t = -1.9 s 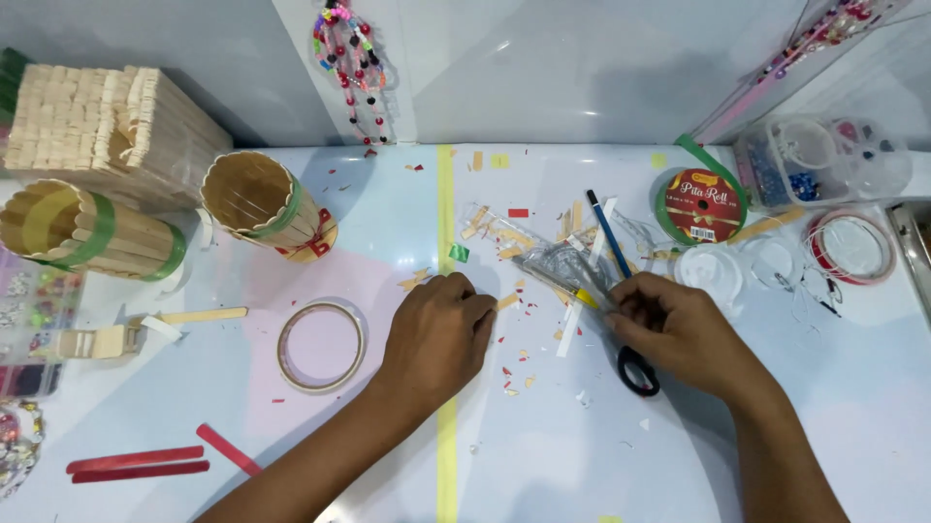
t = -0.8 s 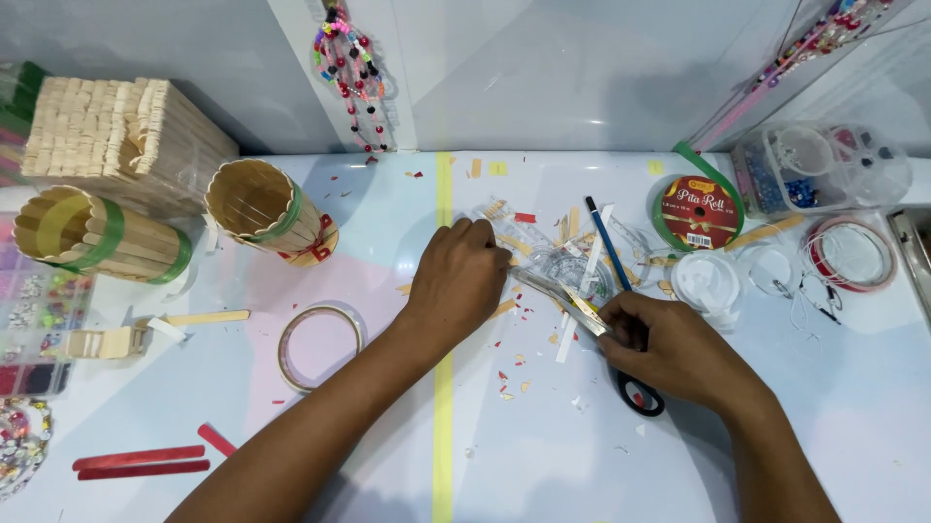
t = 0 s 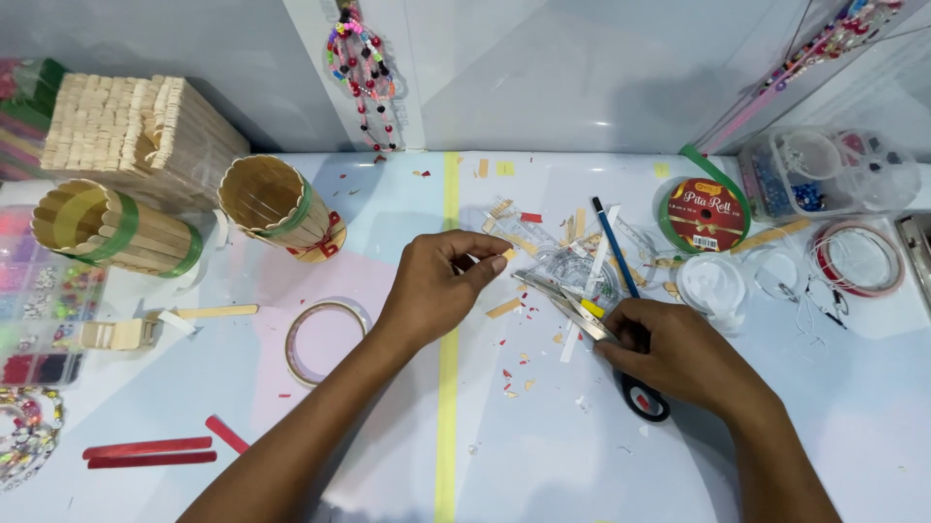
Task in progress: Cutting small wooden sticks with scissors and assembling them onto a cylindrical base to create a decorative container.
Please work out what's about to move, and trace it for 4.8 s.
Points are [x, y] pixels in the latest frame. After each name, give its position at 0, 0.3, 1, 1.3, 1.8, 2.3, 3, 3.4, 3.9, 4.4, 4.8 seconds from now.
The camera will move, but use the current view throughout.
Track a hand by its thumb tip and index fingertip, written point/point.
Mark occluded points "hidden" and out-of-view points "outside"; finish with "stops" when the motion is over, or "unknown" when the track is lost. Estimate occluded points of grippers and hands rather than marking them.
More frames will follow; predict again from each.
black-handled scissors: [608, 338] [604, 351] [608, 368] [608, 368] [608, 368] [605, 367] [601, 320] [543, 318] [540, 334] stops
small wooden stick piece: [508, 256] [506, 279] [497, 292] [497, 292] [487, 275] [426, 237] [471, 264] [491, 281] [488, 293] [492, 298] [493, 300]
left hand: [495, 261]/[504, 250] [495, 290]/[503, 281] [484, 303]/[492, 293] [486, 303]/[493, 293] [477, 283]/[486, 273] [423, 248]/[425, 240] [461, 270]/[471, 259] [476, 282]/[480, 268] [473, 293]/[467, 256] [478, 299]/[465, 244] [479, 301]/[467, 242]
right hand: [607, 351]/[611, 338] [605, 362]/[601, 348] [592, 255]/[564, 231] [581, 228]/[564, 214] [590, 345]/[595, 318] [646, 407]/[613, 362] [621, 373]/[601, 308] [547, 365]/[536, 309] [555, 379]/[536, 331] stops

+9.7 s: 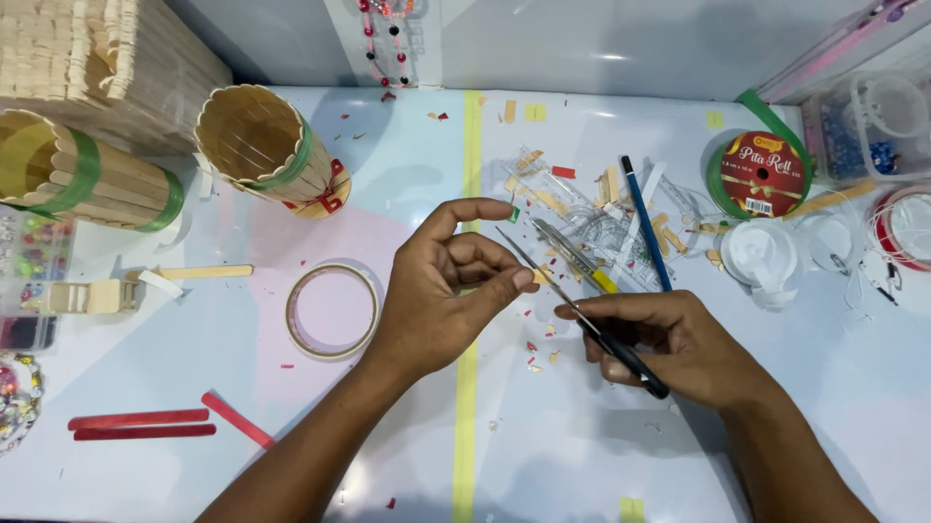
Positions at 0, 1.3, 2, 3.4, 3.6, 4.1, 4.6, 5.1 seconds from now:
black-handled scissors: [582, 317] [575, 315] [618, 299] [575, 314] stops
left hand: [532, 277]/[508, 219] [533, 279]/[512, 220] [514, 257]/[525, 248] [524, 274]/[530, 260] [522, 273]/[528, 260] [525, 280]/[528, 267] [522, 280]/[521, 269] [520, 282]/[502, 271]
right hand: [595, 369]/[564, 312] [592, 361]/[558, 309] [644, 351]/[599, 296] [589, 366]/[559, 311] [587, 363]/[558, 308] [589, 366]/[558, 309] [590, 365]/[558, 306] [584, 370]/[556, 309]

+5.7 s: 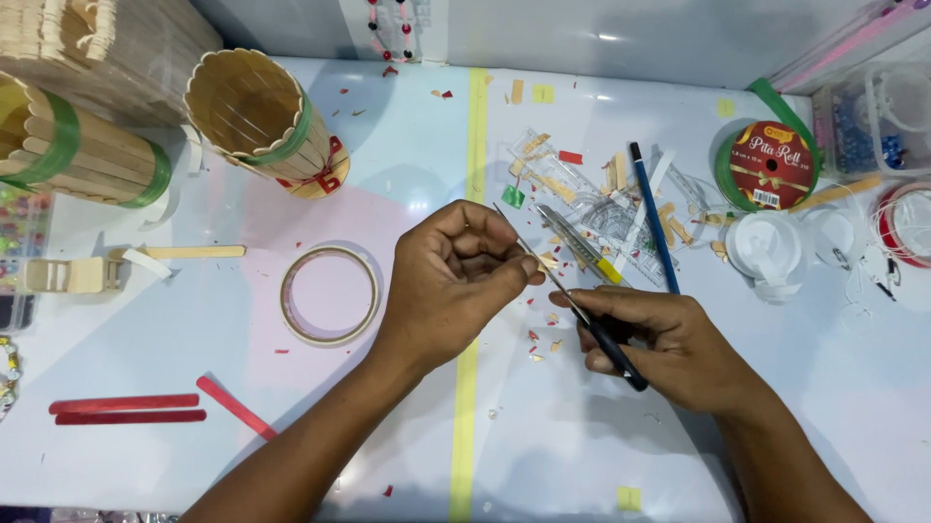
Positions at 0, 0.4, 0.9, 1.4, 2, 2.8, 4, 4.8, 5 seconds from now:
black-handled scissors: [573, 305] [576, 307] [573, 308] [624, 288] [678, 264] [562, 318] [578, 315] stops
clear and yellow utility knife: [598, 261] [598, 261] [598, 261] [598, 261] [598, 261] [598, 261] [570, 264] [554, 287] [545, 298]
small wooden stick piece: [543, 263] [548, 267] [546, 269] [531, 247] [593, 305] [503, 212] [502, 221] [483, 212] [482, 211]
left hand: [526, 266]/[513, 247] [531, 275]/[510, 249] [529, 274]/[506, 250] [519, 247]/[490, 231] [583, 307]/[558, 275] [492, 220]/[496, 204] [506, 232]/[498, 226] [484, 221]/[477, 217] [483, 222]/[477, 217]
right hand: [584, 363]/[561, 298] [588, 362]/[561, 300] [582, 360]/[558, 298] [608, 348]/[601, 304] [610, 317]/[632, 278] [596, 374]/[577, 302] [563, 291]/[544, 240] [553, 312]/[542, 263] [543, 315]/[528, 275]

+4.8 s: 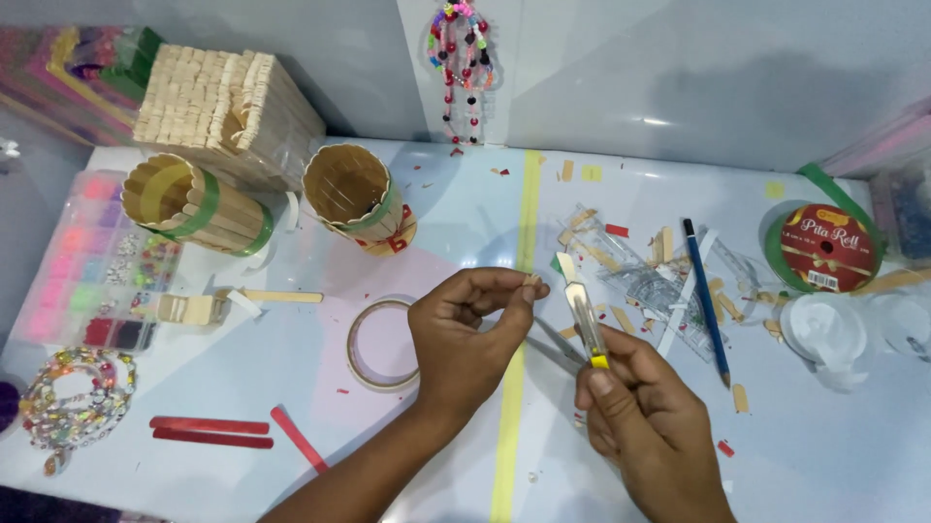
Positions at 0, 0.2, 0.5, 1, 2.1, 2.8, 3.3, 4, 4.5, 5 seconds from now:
clear and yellow utility knife: [596, 353] [587, 362] [573, 374] [575, 379] [579, 381] [676, 330] [640, 321] [635, 324] stops
small wooden stick piece: [532, 280] [531, 280] [536, 280] [545, 285] [554, 292] [570, 310] [578, 332] stops
left hand: [533, 288]/[527, 284] [533, 289]/[527, 284] [530, 291]/[527, 282] [533, 292]/[536, 286] [545, 299]/[547, 294] [558, 316]/[563, 302] [566, 332]/[572, 320] [570, 337]/[573, 325] stops
right hand: [595, 377]/[586, 328] [585, 379]/[572, 339] [576, 388]/[568, 353] [569, 397]/[565, 349] [575, 403]/[572, 338] [672, 340]/[647, 320] [632, 329]/[605, 301] [628, 334]/[604, 301] stops

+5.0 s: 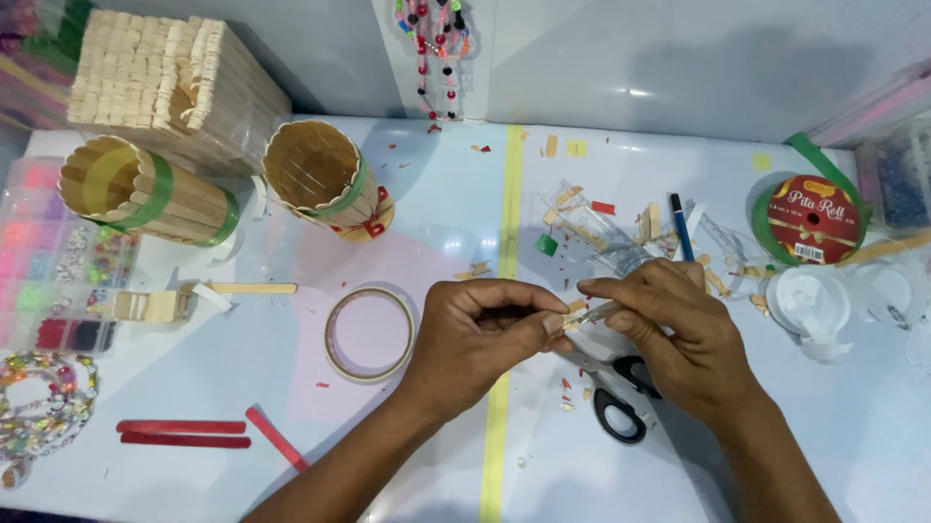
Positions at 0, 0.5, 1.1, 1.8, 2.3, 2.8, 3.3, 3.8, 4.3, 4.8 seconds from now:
clear and yellow utility knife: [618, 307] [619, 309] [628, 304] [628, 305] [646, 310] [660, 304] [645, 341] [629, 358] [698, 310] [641, 333]
small wooden stick piece: [569, 320] [568, 322] [567, 311] [575, 318] [598, 338] [574, 317] [582, 314] [574, 317] [559, 297] [573, 321]
left hand: [560, 325]/[562, 313] [560, 325]/[562, 318] [551, 312]/[556, 303] [565, 324]/[566, 309] [591, 345]/[595, 338] [570, 322]/[572, 316] [573, 325]/[579, 321] [569, 325]/[575, 318] [551, 305]/[552, 297] [563, 324]/[573, 313]
right hand: [612, 317]/[587, 283] [614, 319]/[586, 292] [622, 314]/[610, 279] [627, 306]/[611, 278] [657, 306]/[625, 292] [664, 296]/[650, 276] [588, 332]/[624, 358] [582, 330]/[591, 319] [657, 290]/[676, 323] [633, 333]/[595, 304]

